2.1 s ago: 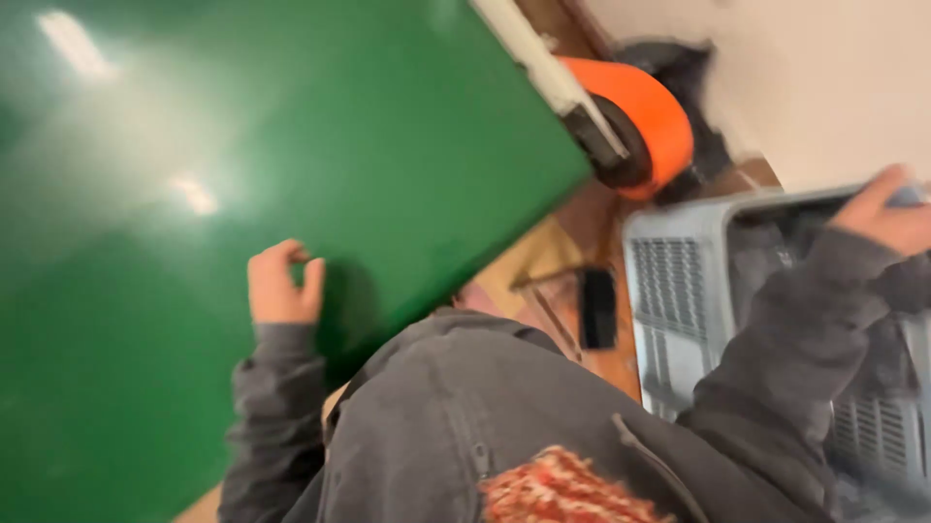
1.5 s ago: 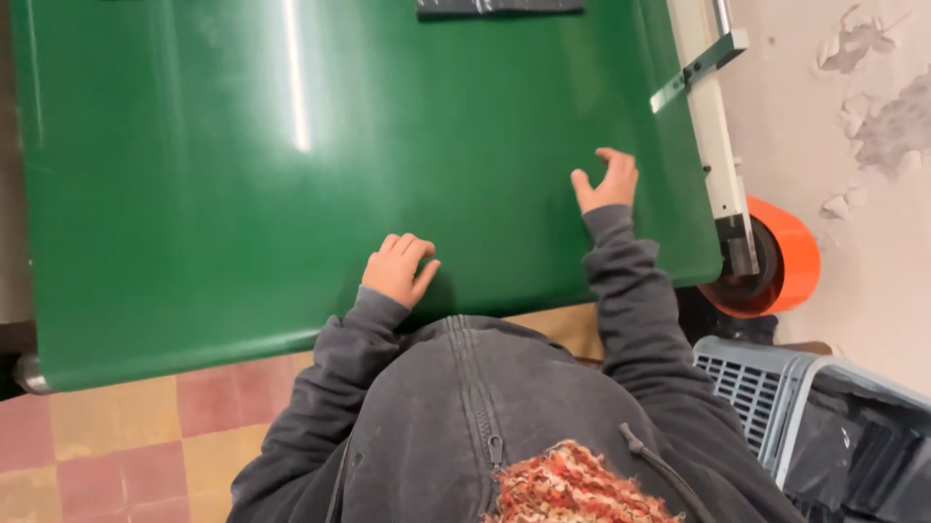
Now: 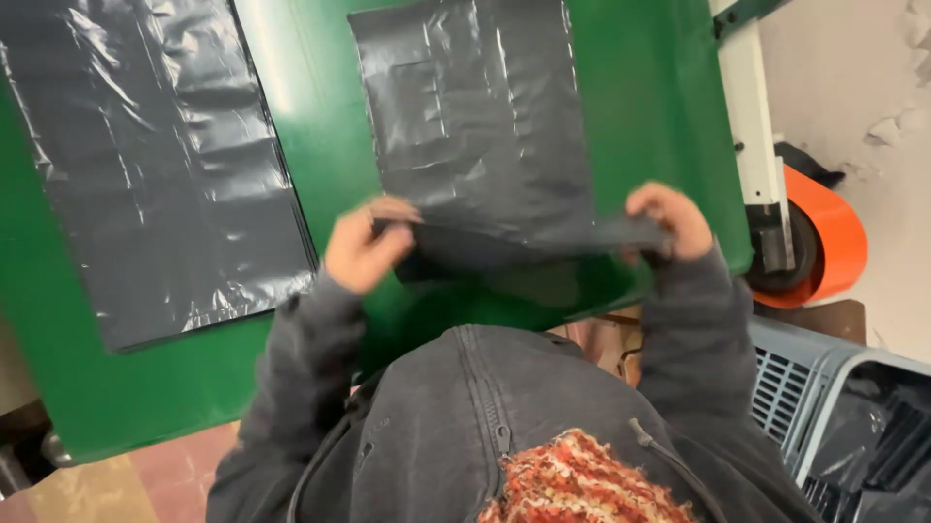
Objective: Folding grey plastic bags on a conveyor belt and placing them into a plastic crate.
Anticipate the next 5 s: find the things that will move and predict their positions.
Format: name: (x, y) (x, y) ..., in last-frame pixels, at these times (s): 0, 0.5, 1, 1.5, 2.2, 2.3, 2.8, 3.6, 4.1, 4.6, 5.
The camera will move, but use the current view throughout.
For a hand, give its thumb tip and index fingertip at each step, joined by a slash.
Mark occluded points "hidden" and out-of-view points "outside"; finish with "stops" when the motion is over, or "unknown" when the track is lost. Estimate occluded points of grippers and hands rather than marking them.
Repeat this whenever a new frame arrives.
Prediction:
grey plastic bag: (480, 153) (481, 109) (468, 109) (474, 150) (512, 170) (506, 179) (504, 150) (482, 159) stops
grey plastic bag: (157, 153) (157, 153) (157, 153) (157, 153) (157, 153) (157, 153) (157, 153) (173, 91) (255, 173) (276, 144) (251, 145)
left hand: (409, 234)/(415, 221) (388, 33)/(374, 30) (424, 63)/(425, 71) (406, 169)/(376, 134) (458, 146)/(465, 187) (456, 151)/(448, 178) (428, 183)/(407, 145) (262, 240)/(243, 224) (172, 337)/(172, 322) (91, 54)/(81, 53) (126, 97)/(150, 99)
right hand: (675, 195)/(639, 211) (532, 13)/outside (513, 14)/outside (551, 178)/(545, 167) (522, 231)/(514, 216) (532, 215)/(528, 200) (450, 171)/(444, 135) (264, 252)/(231, 218) (365, 278)/(359, 266) (261, 23)/(267, 8) (243, 47)/(242, 33)

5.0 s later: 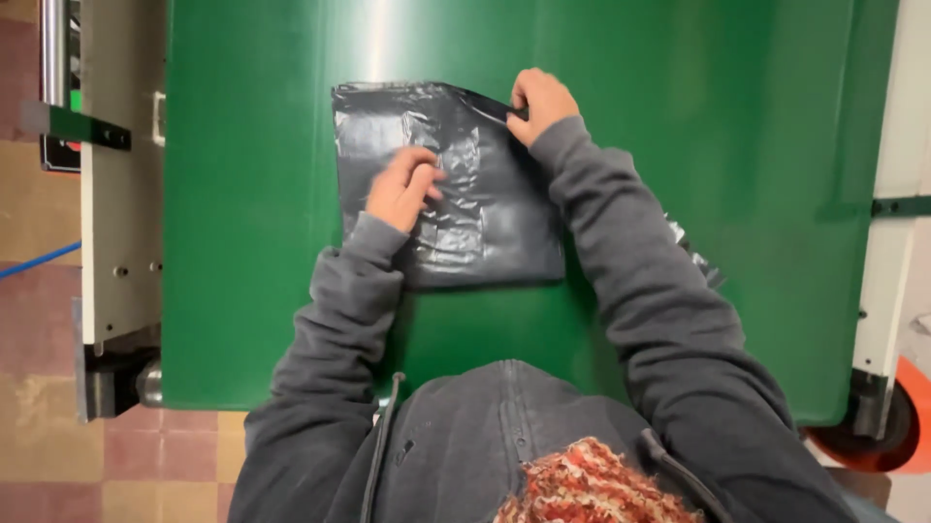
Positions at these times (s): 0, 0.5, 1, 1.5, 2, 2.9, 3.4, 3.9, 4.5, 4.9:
grey plastic bag: (694, 253) (694, 253) (694, 253) (694, 253) (705, 267) (707, 340) outside outside outside outside
grey plastic bag: (451, 186) (456, 236) (491, 272) (516, 246) (729, 272) (725, 342) outside outside outside outside
left hand: (417, 157)/(420, 152) (364, 253)/(342, 213) (460, 353)/(458, 344) (506, 249)/(483, 238) (727, 249)/(704, 236) (774, 345)/(786, 335) (882, 483)/(913, 465) (785, 446)/(795, 423) (764, 436)/(773, 414) (734, 442)/(755, 397)
right hand: (515, 118)/(523, 107) (529, 277)/(521, 272) (483, 360)/(464, 343) (542, 270)/(539, 273) (782, 289)/(847, 279) (788, 355)/(839, 318) outside outside outside (857, 353)/(910, 351)

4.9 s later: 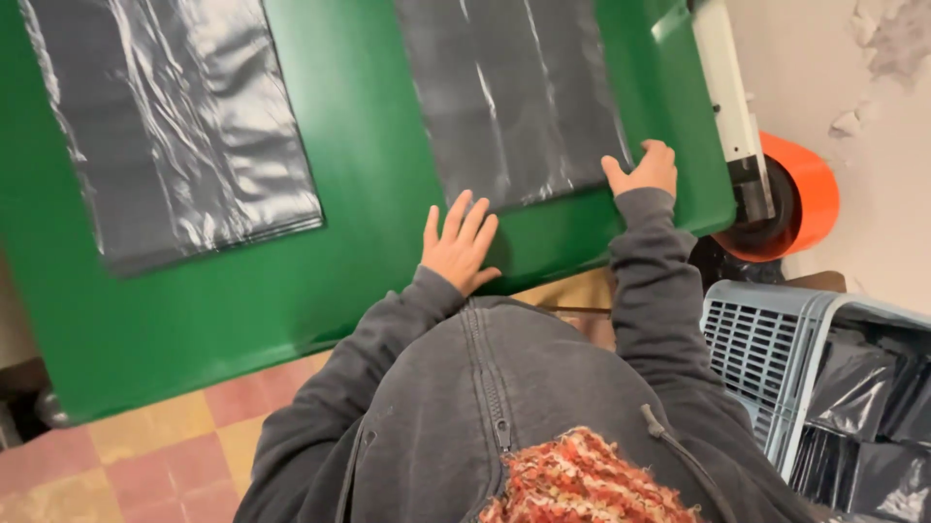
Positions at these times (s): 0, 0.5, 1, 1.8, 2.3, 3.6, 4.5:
grey plastic bag: (512, 90) (482, 84) (471, 50) (477, 27) (489, 83) (534, 104) (534, 104)
grey plastic bag: (182, 116) (182, 116) (182, 116) (182, 116) (182, 116) (182, 116) (224, 85)
left hand: (494, 271)/(488, 217) (488, 277)/(473, 219) (395, 139)/(390, 129) outside (373, 71)/(389, 64) (352, 170)/(308, 134) (216, 258)/(203, 244)
right hand: (606, 164)/(646, 147) (603, 171)/(624, 159) (659, 97)/(602, 123) outside (569, 110)/(559, 97) (437, 174)/(436, 136) (327, 219)/(315, 209)

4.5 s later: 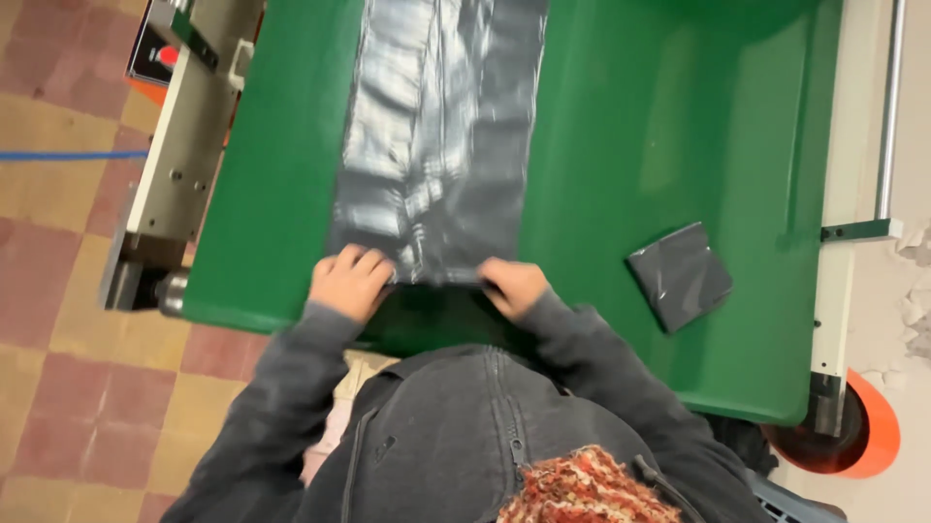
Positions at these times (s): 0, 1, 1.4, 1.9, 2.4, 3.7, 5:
grey plastic bag: (679, 276) (679, 276) (679, 276) (679, 276) (679, 276) (675, 271) outside
grey plastic bag: (439, 145) (459, 156) (443, 157) (448, 172) (473, 215) (642, 254) outside
left hand: (389, 288)/(388, 273) (427, 65)/(403, 37) (339, 74)/(404, 97) (384, 193)/(386, 161) (449, 201)/(455, 219) (685, 253)/(677, 235) (669, 337)/(679, 327)
right hand: (487, 290)/(482, 278) (504, 87)/(514, 73) (511, 122)/(509, 110) (499, 209)/(496, 194) (479, 271)/(472, 260) (726, 290)/(794, 266) outside

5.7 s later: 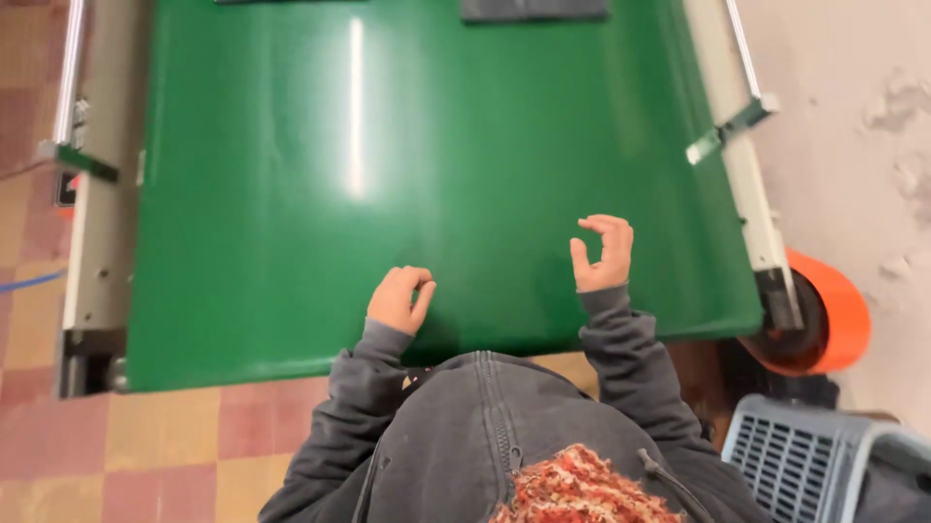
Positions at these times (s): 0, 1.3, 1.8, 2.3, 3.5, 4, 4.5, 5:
grey plastic bag: (534, 9) (534, 9) (563, 202) (533, 186) (532, 231) (529, 234) (535, 234) (557, 227)
left hand: (431, 285)/(427, 281) (562, 311)/(548, 253) (497, 329)/(503, 316) (456, 122)/(447, 115) (473, 287)/(474, 272) (485, 307)/(481, 296) (508, 305)/(503, 297) (527, 214)/(509, 208)
right hand: (579, 239)/(587, 223) (643, 249)/(678, 241) (695, 281)/(693, 255) (638, 102)/(614, 124) (550, 287)/(549, 252) (510, 296)/(500, 270) (515, 309)/(504, 274) (598, 247)/(586, 238)

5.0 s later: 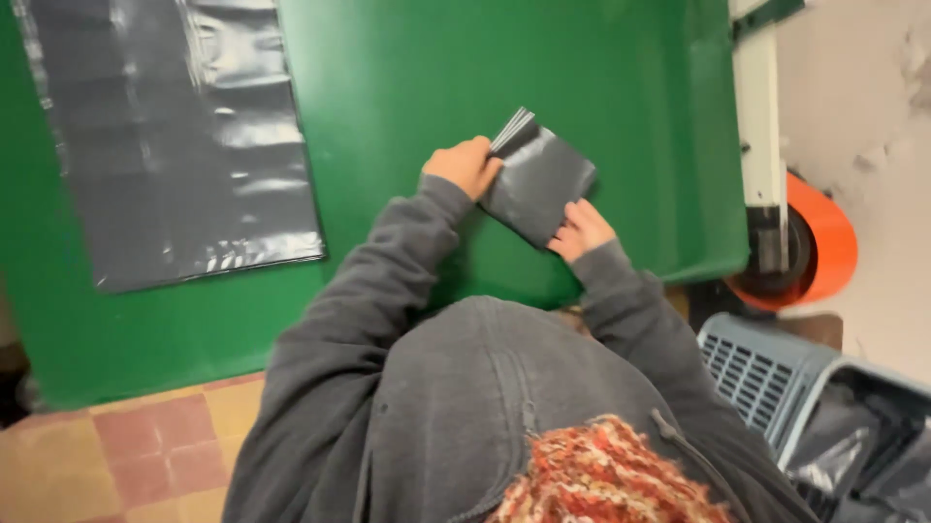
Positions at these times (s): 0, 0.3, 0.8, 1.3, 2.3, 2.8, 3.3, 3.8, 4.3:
grey plastic bag: (535, 177) (546, 156) (546, 156) (546, 156) (546, 156) (546, 156) (546, 156) (546, 156) (568, 173)
grey plastic bag: (172, 134) (172, 134) (189, 56) (247, 95) (262, 57) (263, 112) (333, 164) (391, 156) (574, 166)
left hand: (502, 164)/(482, 155) (389, 212)/(347, 161) (279, 181)/(261, 166) (173, 220)/(169, 204) outside (173, 152)/(112, 96) (273, 163)/(287, 187) (351, 137)/(328, 124) (560, 136)/(535, 116)
right hand: (578, 206)/(567, 194) (471, 199)/(472, 180) (278, 197)/(254, 150) (400, 178)/(401, 160) outside (349, 143)/(333, 128) (337, 237)/(323, 227) (418, 181)/(422, 173) (606, 170)/(656, 149)

